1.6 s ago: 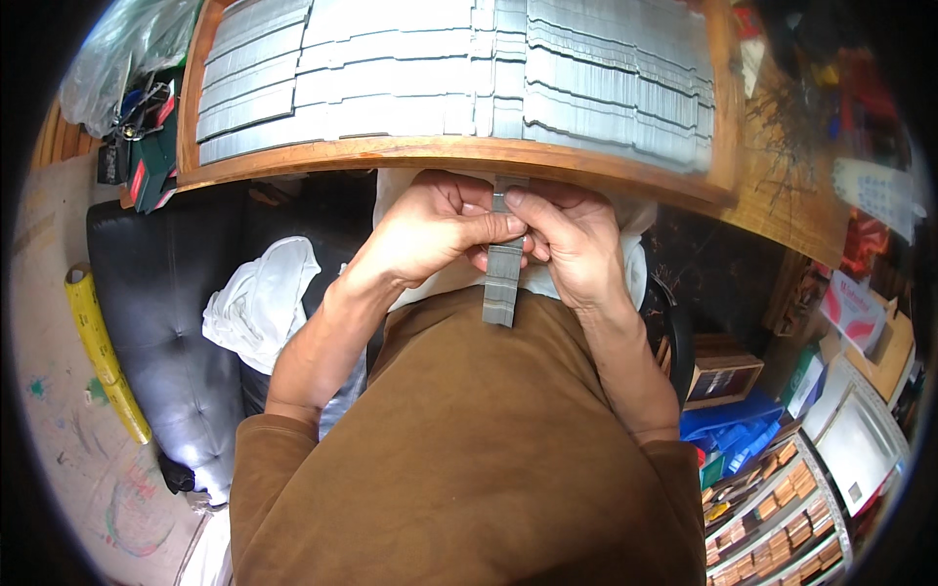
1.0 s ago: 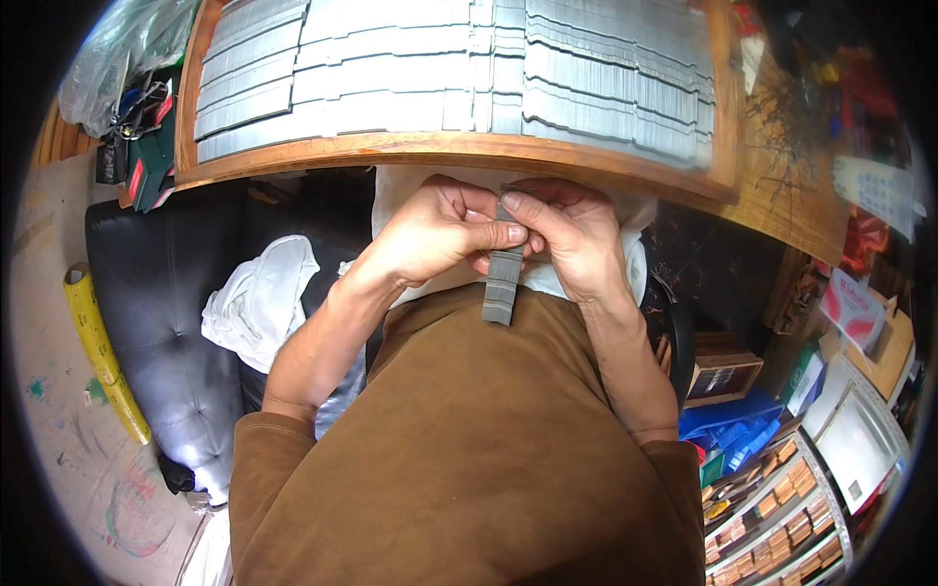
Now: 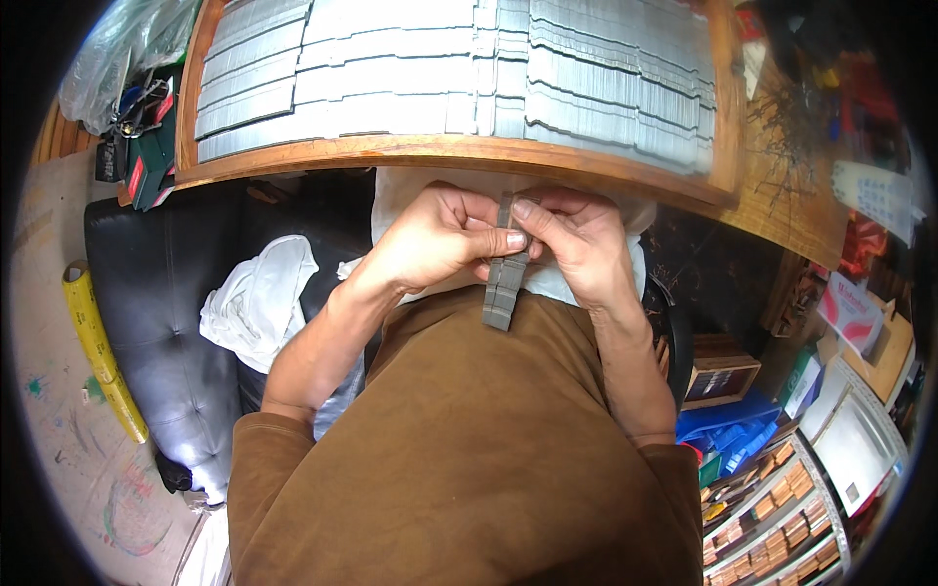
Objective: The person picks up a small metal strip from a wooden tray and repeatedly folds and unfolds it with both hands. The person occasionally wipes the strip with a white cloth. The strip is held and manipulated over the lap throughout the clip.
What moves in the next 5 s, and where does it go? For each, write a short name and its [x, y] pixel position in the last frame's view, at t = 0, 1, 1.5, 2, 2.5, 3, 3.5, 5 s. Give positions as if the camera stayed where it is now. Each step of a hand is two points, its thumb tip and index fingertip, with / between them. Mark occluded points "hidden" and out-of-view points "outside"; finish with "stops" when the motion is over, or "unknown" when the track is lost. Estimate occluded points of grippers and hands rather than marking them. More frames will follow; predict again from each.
bundle of thin grey metal strips: [509, 262] [513, 259] [514, 272] [506, 254] [510, 260] [518, 249] [513, 259] [489, 254]
left hand: [526, 238]/[528, 241] [540, 234]/[536, 234] [529, 251]/[530, 253] [526, 218]/[529, 224] [528, 229]/[530, 234] [539, 223]/[537, 226] [531, 232]/[530, 233] [494, 259]/[507, 245]
right hand: [519, 208]/[514, 206] [785, 237]/[771, 223] [519, 213]/[511, 213] [520, 193]/[515, 196] [534, 255]/[545, 243] [496, 332]/[496, 315] [546, 284]/[551, 270] [493, 260]/[494, 242]

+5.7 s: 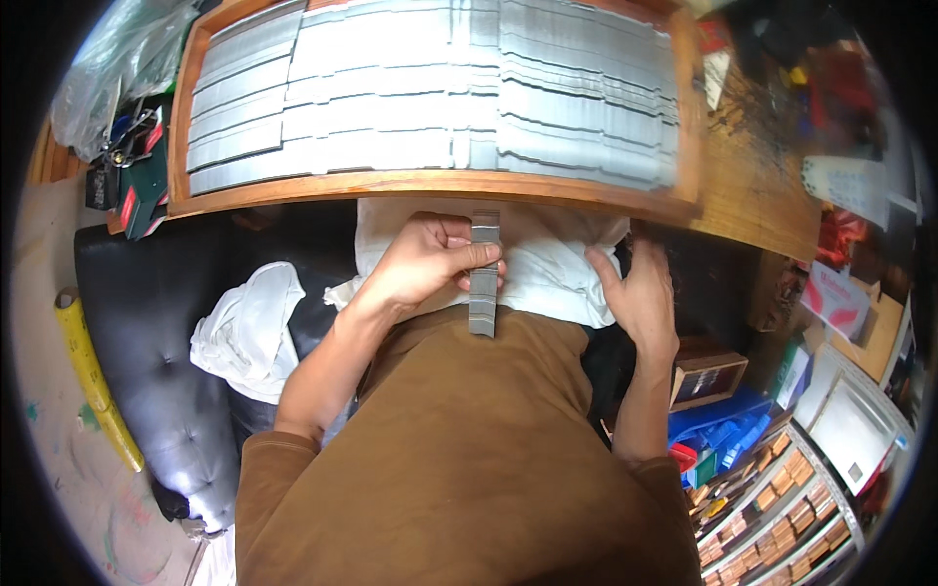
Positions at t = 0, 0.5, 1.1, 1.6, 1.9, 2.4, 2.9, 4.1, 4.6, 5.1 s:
bundle of thin grey metal strips: [484, 272] [523, 284] [526, 307] [538, 296] [535, 293] [533, 299] [522, 286] [514, 278] [524, 295] [520, 290]
white wiping cloth: [522, 258] [563, 265] [514, 231] [511, 230] [514, 226] [513, 232] [515, 224] [515, 221] [511, 228] [506, 226]
left hand: [497, 247]/[496, 256] [540, 283]/[545, 265] [549, 301]/[561, 280] [549, 306]/[558, 293] [548, 298]/[557, 284] [546, 302]/[555, 286] [538, 292]/[548, 269] [530, 283]/[542, 266] [539, 306]/[550, 283] [531, 298]/[544, 276]
right hand: [592, 260]/[624, 242] [613, 280]/[594, 270] [537, 284]/[552, 250] [558, 246]/[556, 260] [570, 244]/[571, 247] [616, 237]/[615, 227] [574, 261]/[581, 246] [566, 270]/[581, 274] [576, 258]/[585, 251] [554, 269]/[564, 247]

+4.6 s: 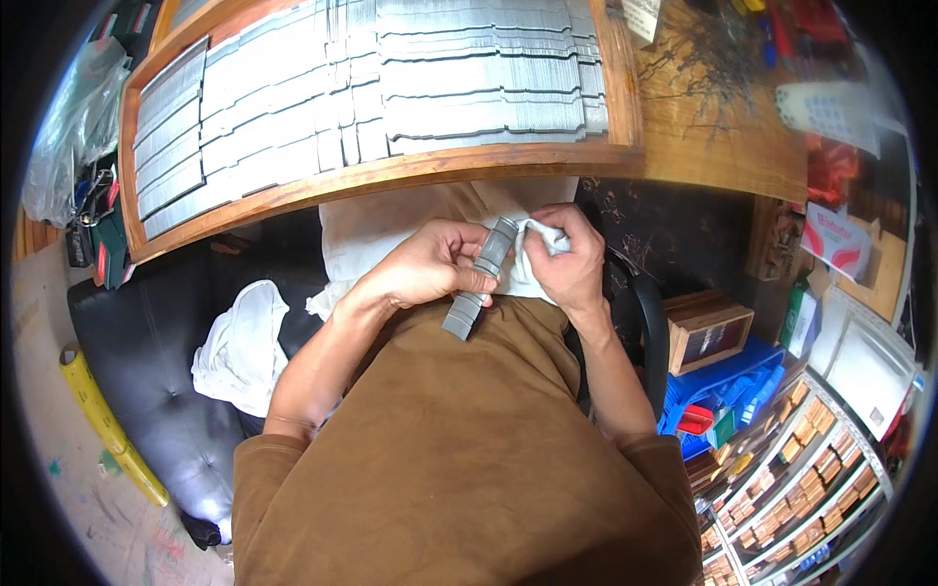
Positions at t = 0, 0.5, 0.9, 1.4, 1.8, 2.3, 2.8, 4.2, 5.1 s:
bundle of thin grey metal strips: [482, 278] [480, 273] [482, 272] [485, 278] [483, 273] [485, 265] [489, 279] [453, 262] [459, 290]
white wiping cloth: [457, 211] [454, 210] [453, 208] [456, 211] [457, 209] [456, 207] [457, 213] [423, 215] [423, 215]
left hand: [499, 287]/[509, 261] [492, 280]/[505, 255] [498, 279]/[511, 256] [500, 283]/[512, 258] [499, 278]/[510, 252] [496, 272]/[506, 251] [503, 290]/[514, 268] [463, 235]/[467, 227] [471, 274]/[475, 235]
right hand: [536, 230]/[544, 221] [515, 245]/[524, 220] [515, 246]/[531, 217] [527, 232]/[539, 219] [531, 229]/[541, 221] [522, 240]/[527, 234] [536, 230]/[539, 222] [453, 347]/[459, 331] unknown

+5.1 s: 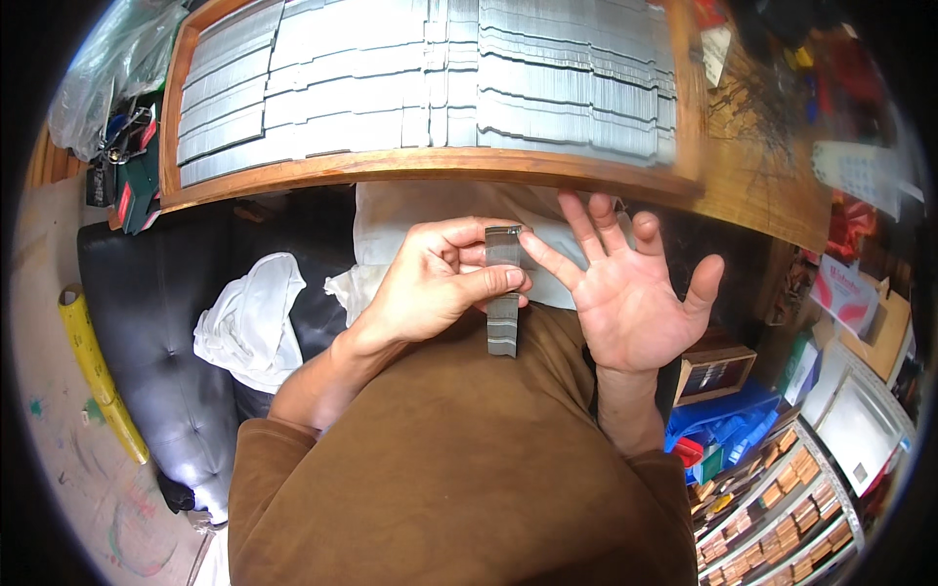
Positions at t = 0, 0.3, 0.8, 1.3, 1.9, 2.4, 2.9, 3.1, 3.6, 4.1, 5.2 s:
bundle of thin grey metal strips: [503, 290] [505, 293] [506, 295] [507, 296] [492, 231] [477, 250] [468, 252] [468, 251] [469, 262] [472, 264] [477, 265]
left hand: [517, 276]/[525, 239] [521, 278]/[527, 241] [522, 274]/[527, 245] [523, 278]/[529, 259] [502, 234]/[503, 227] [485, 255]/[491, 242] [477, 258]/[484, 250] [475, 260]/[484, 244] [480, 265]/[482, 249] [479, 268]/[485, 253] [484, 269]/[491, 254]

